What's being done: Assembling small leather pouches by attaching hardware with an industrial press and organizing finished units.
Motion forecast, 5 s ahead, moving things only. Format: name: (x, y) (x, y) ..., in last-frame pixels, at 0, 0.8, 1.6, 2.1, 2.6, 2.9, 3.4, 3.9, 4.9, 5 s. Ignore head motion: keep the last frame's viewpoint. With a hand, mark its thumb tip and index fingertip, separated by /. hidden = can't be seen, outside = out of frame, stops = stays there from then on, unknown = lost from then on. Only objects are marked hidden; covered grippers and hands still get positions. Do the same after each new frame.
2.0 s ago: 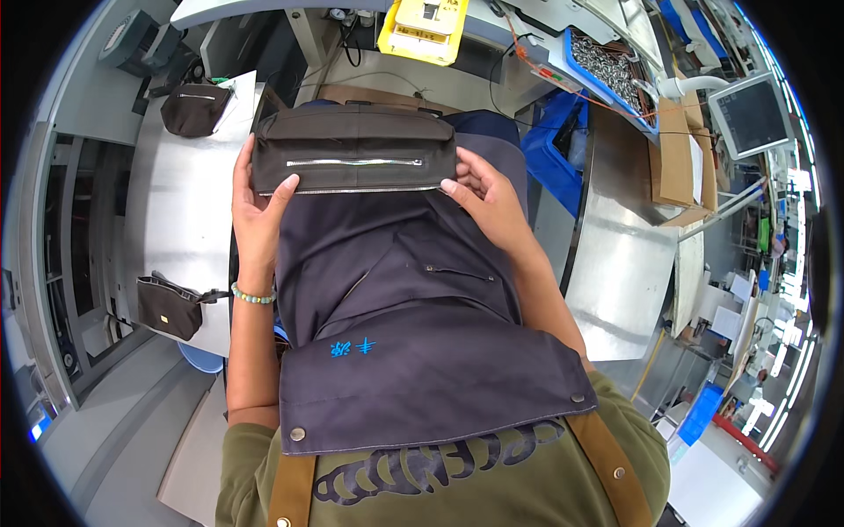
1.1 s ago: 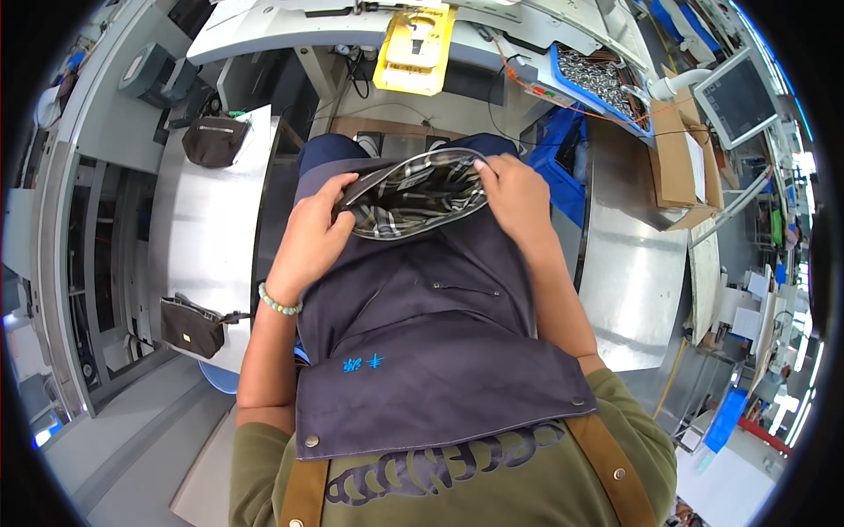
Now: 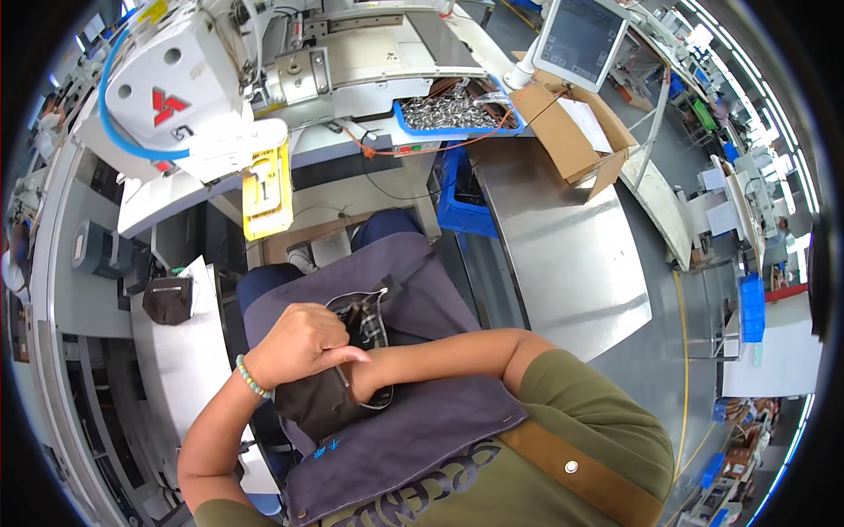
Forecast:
dark brown zippered pouch: (327, 382) (358, 322) (379, 376) (304, 361) (303, 380) (306, 375) (305, 395) (308, 392) (310, 370) (285, 360)
left hand: (366, 367)/(324, 352) (304, 293)/(322, 293) (364, 367)/(392, 344) (298, 326)/(297, 328) (329, 346)/(296, 340) (325, 347)/(289, 342) (344, 374)/(305, 359) (346, 369)/(310, 357) (295, 317)/(269, 325) (235, 292)/(229, 317)
right hand: (344, 404)/(335, 397) (332, 271)/(347, 270) (286, 356)/(318, 332) (310, 346)/(332, 341) (329, 400)/(350, 383) (330, 400)/(354, 375) (323, 419)/(334, 422) (322, 409)/(331, 414) (329, 392)/(337, 393) (326, 337)/(312, 320)

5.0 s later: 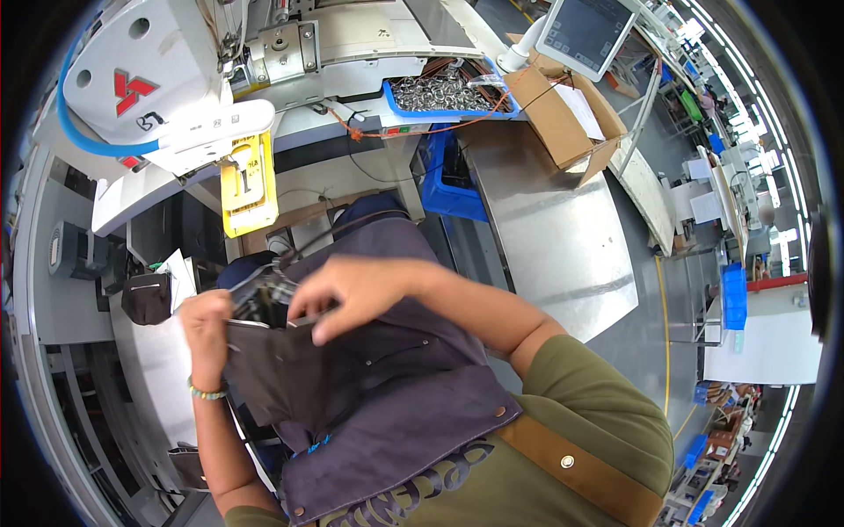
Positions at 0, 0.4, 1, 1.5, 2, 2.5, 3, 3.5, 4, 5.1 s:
dark brown zippered pouch: (277, 366) (280, 390) (296, 369) (303, 363) (304, 364) (304, 366) (296, 369) (311, 368) (312, 373) (320, 364)
short dark leather strip: hidden hidden hidden hidden hidden hidden hidden (362, 154) (278, 264) (296, 254)
left hand: (219, 295)/(214, 320) (201, 308)/(224, 345) (238, 284)/(252, 319) (255, 273)/(266, 311) (261, 273)/(274, 309) (264, 276)/(274, 310) (258, 280)/(270, 317) (290, 274)/(308, 274) (289, 281)/(308, 282) (282, 282)/(285, 257)
right hand: (322, 340)/(304, 321) (469, 91)/(468, 87) (455, 81)/(451, 80) (443, 82)/(430, 68) (439, 76)/(428, 63) (459, 94)/(442, 81) (433, 96)/(427, 88) (376, 174)/(353, 162) (318, 289)/(297, 281) (335, 211)/(319, 214)

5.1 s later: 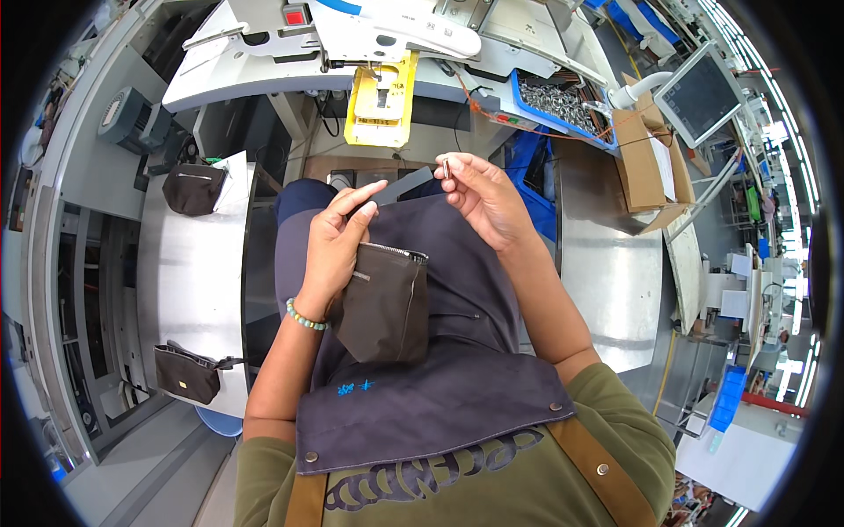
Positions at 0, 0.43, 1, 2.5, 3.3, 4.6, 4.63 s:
dark brown zippered pouch: (382, 303) (387, 307) (370, 283) (325, 290) (395, 252) (403, 214) (404, 213)
short dark leather strip: (401, 187) (399, 201) (413, 167) (411, 73) (391, 85) (385, 95) (385, 93)
small metal ring: (446, 169) (431, 187) hidden hidden hidden hidden hidden
left hand: (376, 208)/(387, 186) (380, 217)/(387, 194) (351, 189)/(344, 159) (392, 283)/(359, 277) (420, 193)/(376, 205) (413, 174)/(377, 180) (413, 174)/(377, 180)
right hand: (457, 162)/(438, 159) (440, 181)/(419, 178) (445, 160)/(434, 143) (413, 58)/(399, 36) (392, 62)/(395, 58) (429, 111)/(411, 94) (429, 113)/(410, 96)

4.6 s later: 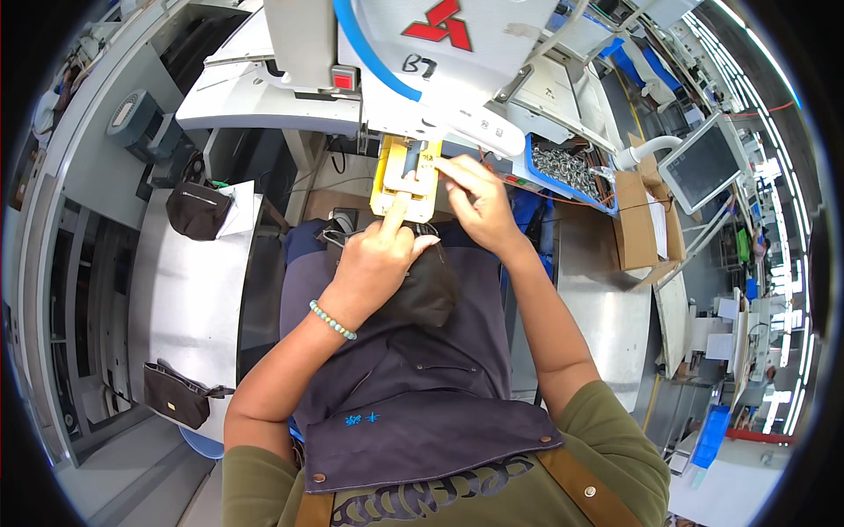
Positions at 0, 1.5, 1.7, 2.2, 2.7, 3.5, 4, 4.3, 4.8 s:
dark brown zippered pouch: (419, 283) (418, 294) (423, 292) (422, 305) (418, 334) (470, 357) (446, 333) (367, 324) (384, 316)
left hand: (431, 245)/(397, 248) (424, 246)/(388, 252) (426, 249)/(390, 256) (422, 262)/(388, 264) (401, 277)/(374, 291) (448, 376)/(468, 358) (417, 304)/(412, 315) (389, 263)/(382, 238) (405, 252)/(400, 203)
right hand: (452, 185)/(435, 165) (436, 204)/(424, 181) (432, 197)/(423, 175) (431, 211)/(418, 192) (433, 277)/(426, 280) (421, 322)/(441, 318) (443, 276)/(461, 283) (475, 181)/(461, 172) (427, 119)/(433, 110)

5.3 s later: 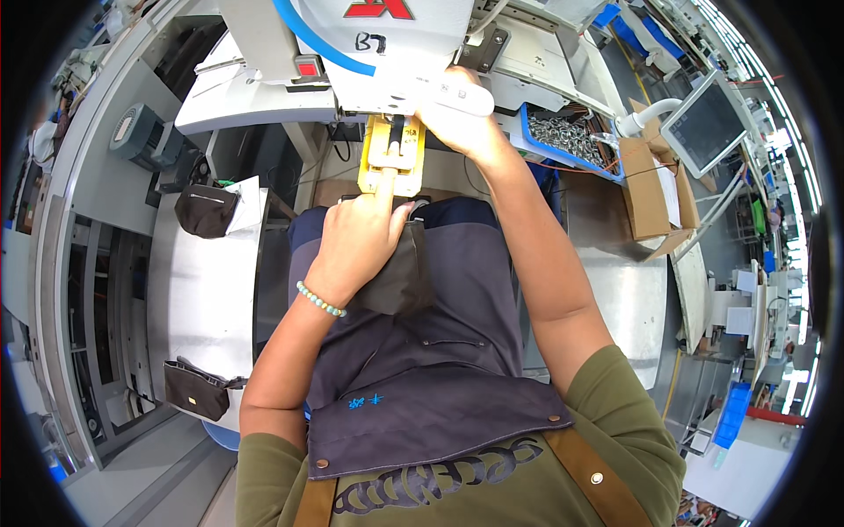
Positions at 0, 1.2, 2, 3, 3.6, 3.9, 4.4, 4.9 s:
dark brown zippered pouch: (396, 271) (399, 270) (401, 270) (388, 300) (416, 291) (418, 299) (392, 257) (381, 232)
left hand: (408, 209)/(389, 170) (396, 213)/(387, 173) (399, 212)/(390, 168) (389, 233)/(384, 198) (393, 239)/(385, 247) (385, 261)/(375, 269) (371, 207)/(359, 214) (366, 188)/(349, 191)
right hand: (406, 106)/(411, 107) (423, 167)/(411, 154) (412, 172)/(406, 155) (419, 188)/(414, 172) (435, 236)/(455, 244) (436, 245)/(461, 254) (432, 210)/(447, 226) (415, 192)/(422, 205)

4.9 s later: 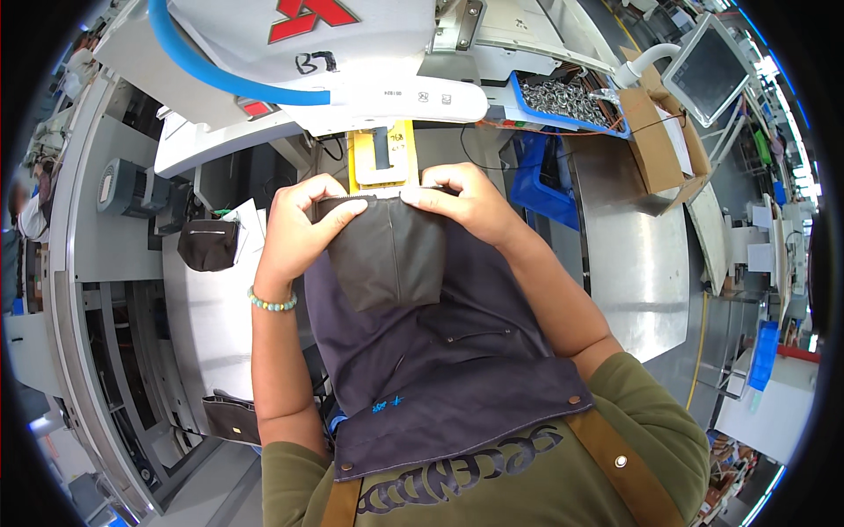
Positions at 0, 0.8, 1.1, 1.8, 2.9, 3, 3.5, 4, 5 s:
dark brown zippered pouch: (385, 250) (406, 320) (407, 324) (392, 315) (382, 200) (382, 199) (380, 209) (383, 210) (387, 214)
left hand: (359, 207)/(341, 213) (395, 281)/(391, 276) (395, 283)/(393, 275) (369, 266)/(364, 275) (343, 148)/(345, 139) (340, 151)/(341, 141) (325, 163)/(329, 148) (329, 159)/(325, 140) (340, 161)/(338, 153)
right hand: (412, 200)/(423, 211) (412, 275)/(411, 274) (414, 277)/(412, 278) (431, 283)/(445, 282) (419, 135)/(400, 129) (418, 136)/(400, 130) (415, 137)/(411, 148) (415, 134)/(410, 147) (422, 134)/(414, 145)

